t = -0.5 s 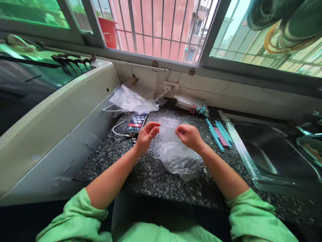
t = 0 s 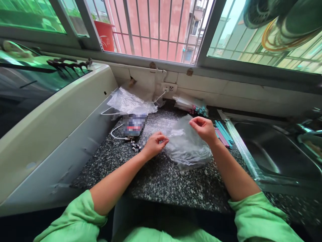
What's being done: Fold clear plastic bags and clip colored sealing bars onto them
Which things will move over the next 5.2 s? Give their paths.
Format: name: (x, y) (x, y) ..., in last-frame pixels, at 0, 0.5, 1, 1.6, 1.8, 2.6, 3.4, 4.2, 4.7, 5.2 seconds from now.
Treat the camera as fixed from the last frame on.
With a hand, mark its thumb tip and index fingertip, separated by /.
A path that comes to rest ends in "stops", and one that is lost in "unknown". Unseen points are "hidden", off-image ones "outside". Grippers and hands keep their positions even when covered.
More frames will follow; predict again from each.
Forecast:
clear plastic bag: (187, 143) (183, 131) (191, 151) (194, 160) (194, 159) (181, 145) (175, 137) (190, 142) (186, 135) (190, 139)
left hand: (169, 140)/(168, 140) (162, 135)/(159, 137) (163, 141)/(164, 139) (174, 128)/(171, 132) (184, 131)/(180, 133) (174, 127)/(170, 129) (163, 122)/(165, 125) (174, 131)/(169, 134) (163, 125)/(164, 124) (173, 143)/(172, 130)
right hand: (191, 122)/(191, 124) (210, 116)/(209, 117) (199, 178)/(194, 179) (207, 141)/(208, 143) (202, 137)/(200, 139) (200, 132)/(199, 137) (187, 132)/(189, 136) (202, 132)/(204, 137) (210, 130)/(207, 135) unknown

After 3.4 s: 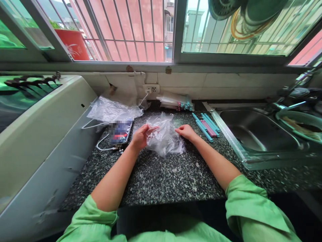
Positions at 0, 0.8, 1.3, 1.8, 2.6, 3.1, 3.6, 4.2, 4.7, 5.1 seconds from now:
clear plastic bag: (164, 137) (179, 139) (174, 133) (179, 136) (174, 135) (173, 133) (171, 139) (172, 153) (178, 144) (175, 145)
left hand: (149, 125)/(151, 127) (162, 132)/(157, 135) (150, 128)/(151, 126) (163, 143)/(161, 131) (157, 135)/(154, 127) (158, 132)/(154, 123) (157, 160)/(157, 147) (181, 129)/(188, 125) (182, 114)/(182, 116) (165, 125)/(167, 125)
right hand: (175, 130)/(178, 133) (190, 127)/(192, 132) (197, 124)/(196, 129) unknown

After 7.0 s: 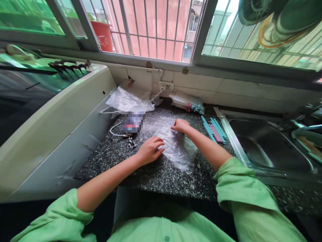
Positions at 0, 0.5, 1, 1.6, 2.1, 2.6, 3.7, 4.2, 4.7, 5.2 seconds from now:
clear plastic bag: (176, 147) (171, 138) (171, 136) (175, 132) (174, 135) (174, 142) (170, 127) (174, 132) (175, 140) (174, 135)
left hand: (164, 149)/(165, 147) (158, 132)/(156, 131) (166, 121)/(166, 120) (168, 127)/(165, 128) (164, 129)/(162, 129) (160, 132)/(163, 132) (165, 126)/(165, 127) (168, 130)/(166, 130) (165, 135)/(171, 136) (170, 132)/(167, 132)
right hand: (172, 128)/(174, 128) (169, 120)/(169, 120) (175, 125)/(175, 123) (186, 131)/(188, 131) (187, 134)/(188, 135) (185, 132)/(183, 131) (175, 128)/(172, 124) (179, 134)/(181, 134) (180, 134)/(179, 133) (179, 136)/(180, 136)

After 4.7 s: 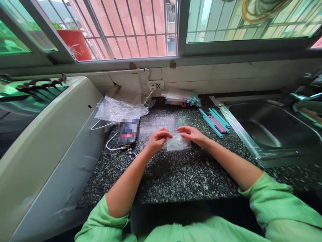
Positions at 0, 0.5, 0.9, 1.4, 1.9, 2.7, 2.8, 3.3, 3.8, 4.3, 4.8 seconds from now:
clear plastic bag: (177, 141) (175, 136) (175, 144) (175, 143) (173, 145) (173, 135) (171, 136) (171, 141) (172, 135) (169, 135) (174, 141)
pink sealing bar: (216, 124) (216, 124) (216, 124) (216, 124) (216, 124) (216, 124) (216, 124) (216, 124) (216, 124) (218, 123) (202, 120)
left hand: (165, 138)/(172, 138) (171, 134)/(167, 134) (176, 141)/(174, 134) (174, 135)/(171, 138) (173, 133)/(170, 137) (172, 134)/(171, 134) (170, 131)/(169, 131) (169, 131)/(169, 132) (172, 134)/(170, 134) (170, 134)/(169, 134) (175, 138)/(173, 136)
right hand: (181, 135)/(179, 132) (180, 137)/(182, 136) (179, 137)/(180, 135) (178, 138)/(179, 134) (178, 136)/(180, 135) (175, 141)/(179, 142) (173, 144)/(178, 146) (173, 147)/(177, 148) (214, 123)/(213, 125) (217, 127)/(220, 129) (205, 126)/(207, 128)

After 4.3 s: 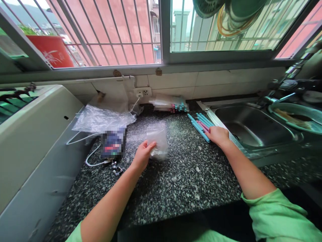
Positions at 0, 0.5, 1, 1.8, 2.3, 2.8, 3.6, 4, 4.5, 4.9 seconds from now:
clear plastic bag: (157, 144) (162, 149) (164, 155) (164, 158) stops
pink sealing bar: (205, 128) (188, 126) (164, 146) (166, 148) stops
left hand: (158, 142)/(157, 142) (163, 146)/(162, 144) (163, 154)/(164, 149) (164, 146)/(165, 149) (160, 144)/(164, 146) (153, 140)/(160, 151) (156, 141)/(159, 151) stops
right hand: (205, 131)/(209, 132) (194, 131)/(195, 133) (177, 148)/(176, 147) (176, 150)/(176, 149) (177, 149)/(176, 149) (176, 151)/(175, 150) (177, 152)/(175, 151) (177, 151)/(176, 150) stops

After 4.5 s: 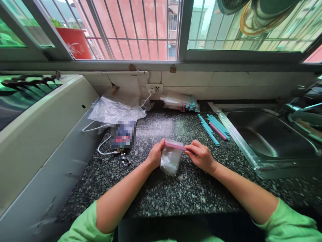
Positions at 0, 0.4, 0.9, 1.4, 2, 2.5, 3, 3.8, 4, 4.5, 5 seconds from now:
clear plastic bag: (171, 159) (171, 158) (170, 158) (171, 159) (171, 157) (170, 156) (169, 156) (168, 155) (169, 155) (171, 152) (173, 152)
pink sealing bar: (178, 147) (178, 146) (178, 146) (179, 145) (182, 144) (187, 145) (191, 144) (190, 145) (190, 145) (196, 141) (191, 142)
left hand: (167, 138)/(169, 148) (166, 137)/(168, 146) (165, 136)/(167, 145) (166, 136)/(168, 144) (165, 136)/(169, 143) (164, 135)/(167, 141) unknown
right hand: (187, 150)/(184, 149) (186, 150)/(183, 148) (187, 150)/(184, 146) (189, 148)/(185, 145) (191, 147)/(189, 145) (192, 147)/(192, 145) (192, 147)/(192, 144) (189, 147)/(189, 145) (188, 147)/(188, 144) (192, 143)/(193, 140) (189, 143)/(189, 141)

